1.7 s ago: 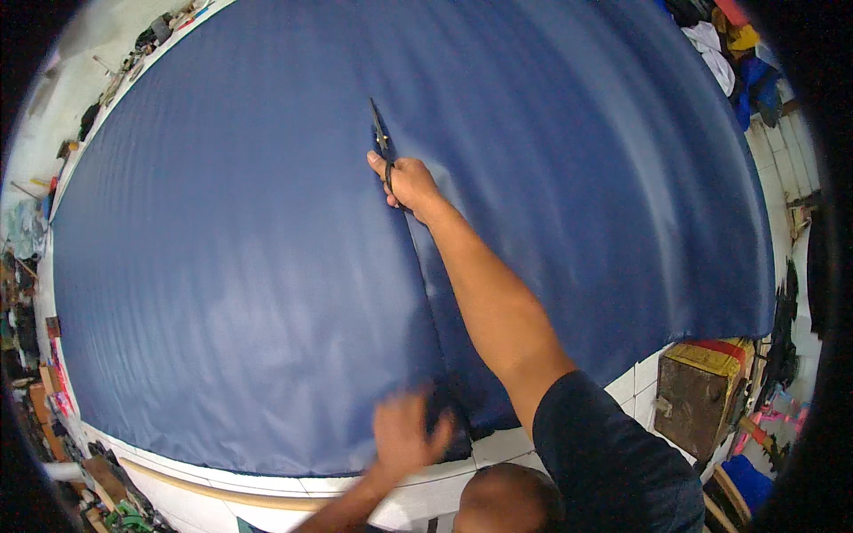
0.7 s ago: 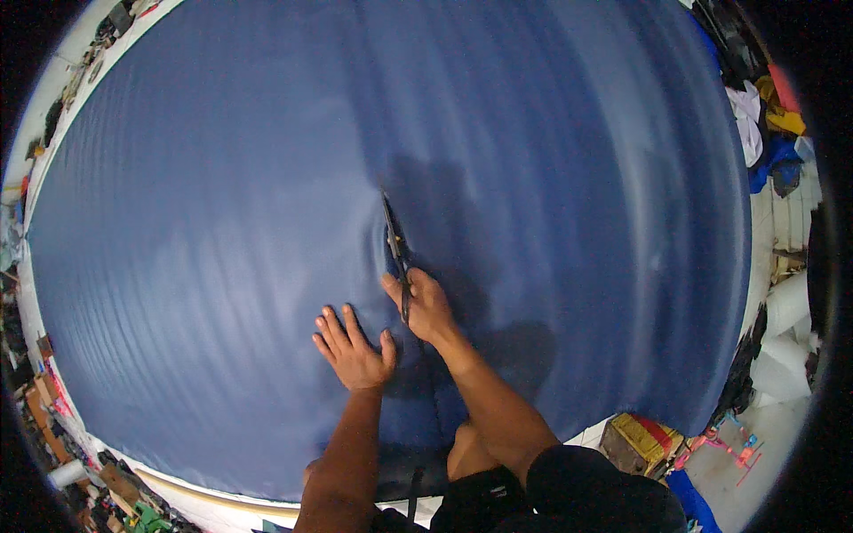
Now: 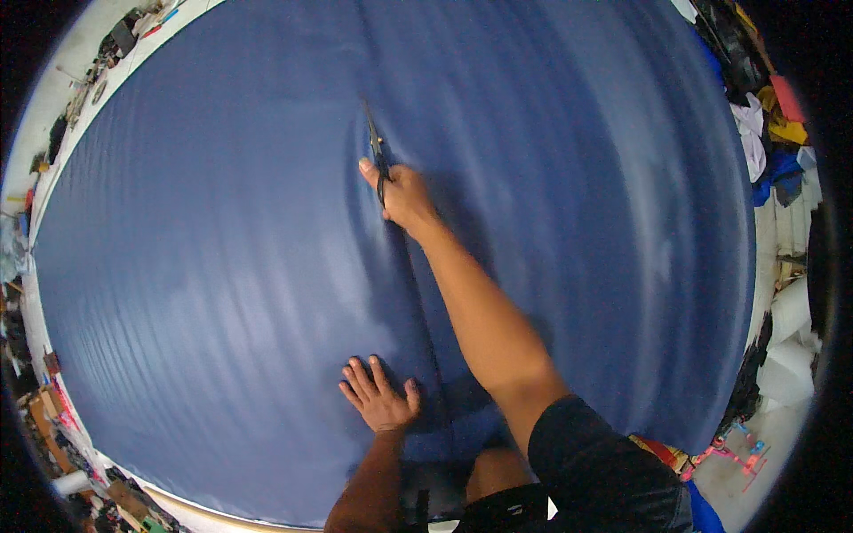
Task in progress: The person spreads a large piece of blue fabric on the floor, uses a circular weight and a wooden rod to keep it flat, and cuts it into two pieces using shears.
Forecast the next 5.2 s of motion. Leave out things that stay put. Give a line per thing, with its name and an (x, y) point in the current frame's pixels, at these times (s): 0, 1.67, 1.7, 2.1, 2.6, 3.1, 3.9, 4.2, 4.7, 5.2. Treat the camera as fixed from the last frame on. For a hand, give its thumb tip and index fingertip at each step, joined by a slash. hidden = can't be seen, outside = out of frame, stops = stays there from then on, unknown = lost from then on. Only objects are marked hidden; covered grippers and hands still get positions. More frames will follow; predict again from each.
black-handled shears: (377, 147) (394, 178) (388, 167) (363, 71) (350, 18) outside (526, 330) (501, 289) (578, 366) (547, 473)
left hand: (408, 380)/(371, 359) (336, 167)/(303, 146) (336, 168)/(303, 147) (339, 169)/(305, 150) (347, 179)/(312, 157) unknown
right hand: (363, 164)/(380, 193) (371, 176)/(387, 200) (367, 165)/(383, 191) (346, 69)/(364, 100) (336, 16)/(351, 48) outside (507, 339)/(540, 324) (494, 320)/(528, 305) (546, 409)/(563, 398) (525, 496)/(535, 492)

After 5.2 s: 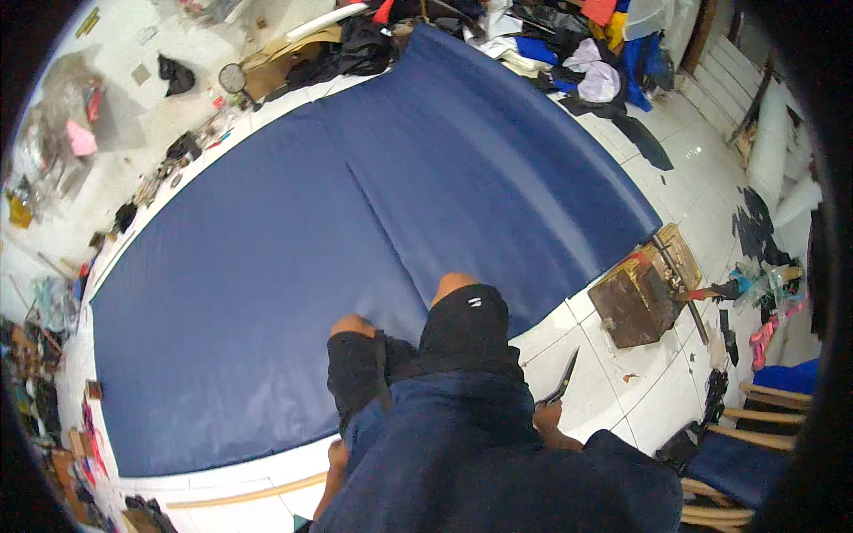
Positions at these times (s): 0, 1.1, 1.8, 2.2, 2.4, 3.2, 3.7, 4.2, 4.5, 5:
black-handled shears: (562, 382) (583, 374) (576, 334) hidden hidden hidden hidden hidden hidden hidden
large blue fabric sheet: (480, 187) (480, 187) (483, 128) (471, 89) (442, 78) (414, 47) (332, 84) (244, 155) (177, 205) (94, 273)
left hand: (344, 439)/(350, 442) (355, 385)/(339, 367) (415, 433)/(400, 435) (468, 73)/(434, 111) (488, 92)/(437, 90) (190, 500)/(194, 504) (79, 468)/(89, 474) (96, 495)/(104, 502) (65, 466)/(70, 470) (81, 488)/(84, 492)
right hand: (543, 402)/(555, 400) (472, 347)/(471, 327) (582, 172)/(570, 199) (541, 176)/(533, 173) (501, 61)/(490, 87) (432, 72)/(469, 78) (224, 199)/(268, 205) (160, 288)/(175, 283) (116, 319)/(123, 319) (72, 351)/(76, 352)

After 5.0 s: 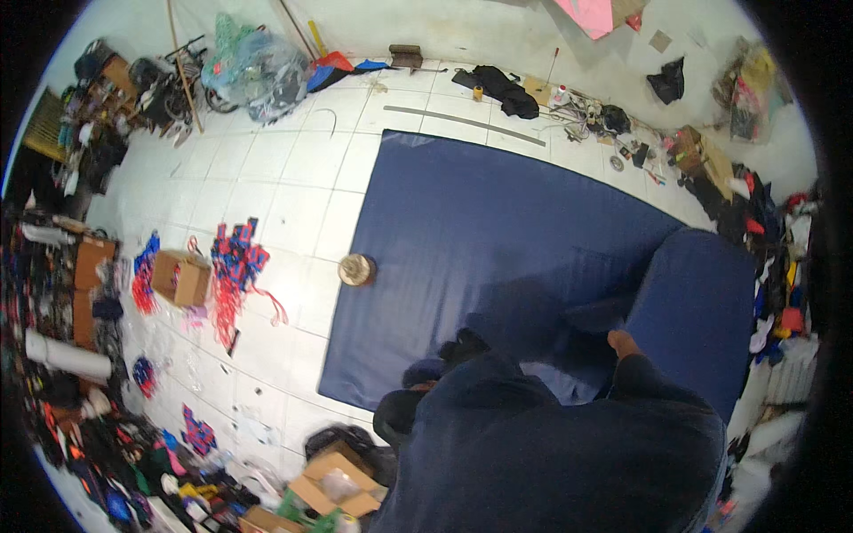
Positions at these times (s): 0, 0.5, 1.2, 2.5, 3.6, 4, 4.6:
large blue fabric sheet: (680, 313) (623, 302) (543, 258) (451, 304) (466, 297) (457, 311) (449, 308)
round red metal weight: (356, 269) (356, 269) (356, 269) (356, 269) (356, 269) (361, 270) (327, 265)
left hand: (367, 465)/(372, 473) (199, 339)/(200, 340) (245, 214)/(253, 212) (398, 222)/(414, 225) (386, 208)/(396, 214) (388, 208)/(397, 216) (388, 202)/(398, 209)
right hand: (611, 337)/(610, 339) (506, 335)/(516, 339) (378, 288)/(390, 296) (350, 354)/(359, 358) (349, 293)/(365, 304) (353, 266)/(363, 270) (319, 261)/(329, 265)

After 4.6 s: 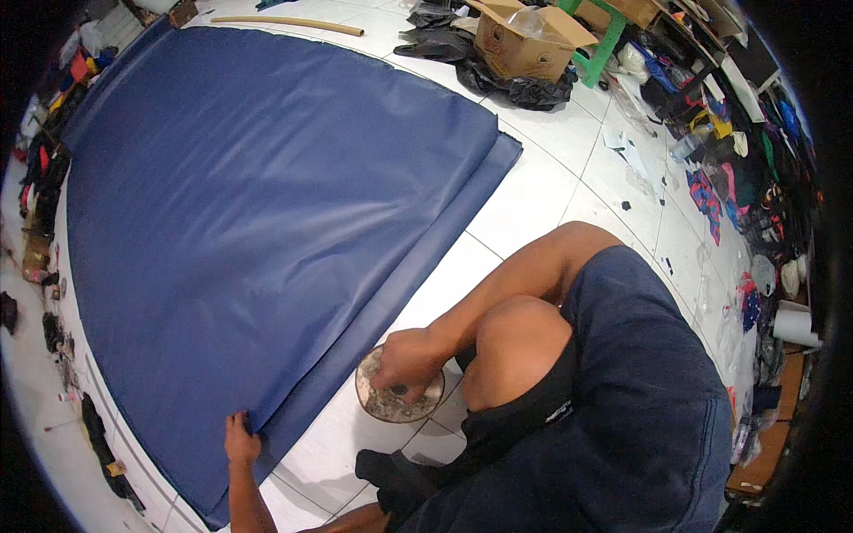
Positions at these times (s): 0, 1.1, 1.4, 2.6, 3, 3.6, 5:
large blue fabric sheet: (260, 220) (301, 183) (298, 189) (300, 235) (289, 257) (257, 314) (261, 230)
left hand: (253, 436)/(242, 414) (246, 454)/(256, 455) (265, 454)/(268, 454) (270, 468)/(278, 470) (273, 461)/(282, 464) (263, 488)/(273, 491) (263, 450)/(241, 444)
right hand: (412, 400)/(393, 381) (500, 136)/(510, 138) (508, 148)/(517, 151) (472, 181)/(474, 166) (436, 278)/(425, 268) (465, 266)/(450, 255) (462, 284)/(447, 257)

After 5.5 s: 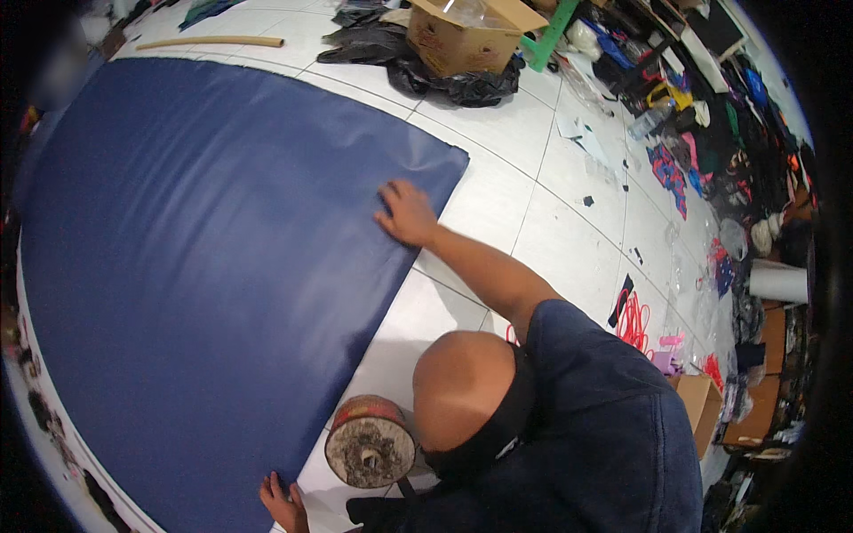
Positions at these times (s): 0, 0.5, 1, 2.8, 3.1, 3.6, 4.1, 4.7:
round red metal weight: (369, 444) (369, 444) (369, 444) (294, 371) (294, 374) (299, 366) stops
left hand: (292, 487)/(273, 474) (289, 485)/(267, 473) (288, 484)/(267, 473) (299, 477)/(277, 463) (289, 486)/(269, 471) outside (27, 290)/(49, 328) (51, 107)/(51, 130)
right hand: (376, 220)/(383, 193) (399, 169)/(417, 151) (420, 152)/(425, 136) (287, 387)/(290, 367) (312, 402)/(276, 378) (579, 364)/(570, 343) (568, 19)/(585, 41) outside

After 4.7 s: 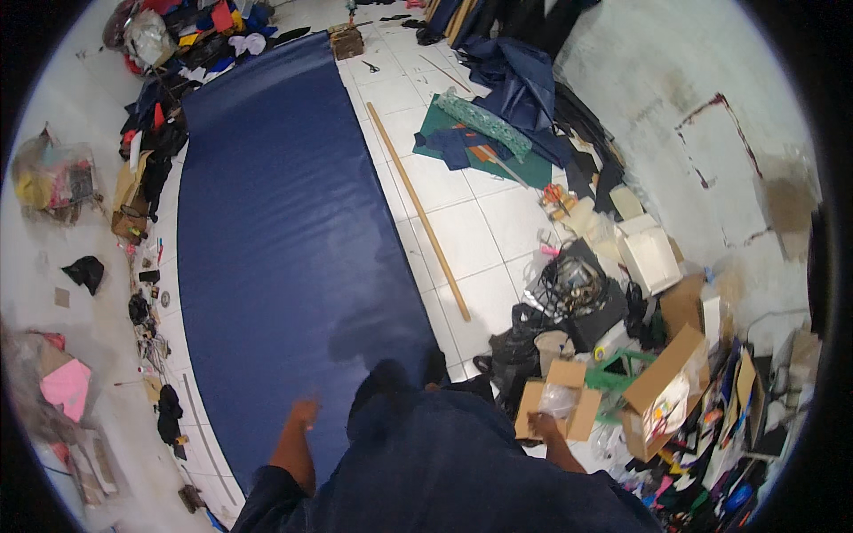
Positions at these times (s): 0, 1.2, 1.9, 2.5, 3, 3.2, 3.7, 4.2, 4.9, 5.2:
long wooden rod: (418, 209) (418, 209) (418, 209) (418, 209) (418, 209) (418, 209) (418, 209) (394, 184) (325, 152) (305, 152)
left hand: (311, 404)/(309, 407) (363, 147)/(363, 156) (337, 46)/(337, 52) (400, 58)/(404, 65) (403, 134)/(404, 142) (361, 143)/(354, 152) (358, 142)/(354, 153) (377, 157)/(386, 164) (349, 156)/(350, 169) (350, 156)/(352, 168)
right hand: (524, 412)/(524, 416) (508, 92)/(513, 96) (371, 29)/(369, 32) (375, 8)/(385, 9) (339, 81)/(333, 85) (346, 93)/(341, 98) (350, 93)/(338, 98) (351, 95)/(344, 104) (333, 120)/(325, 124) (322, 126)/(314, 129)

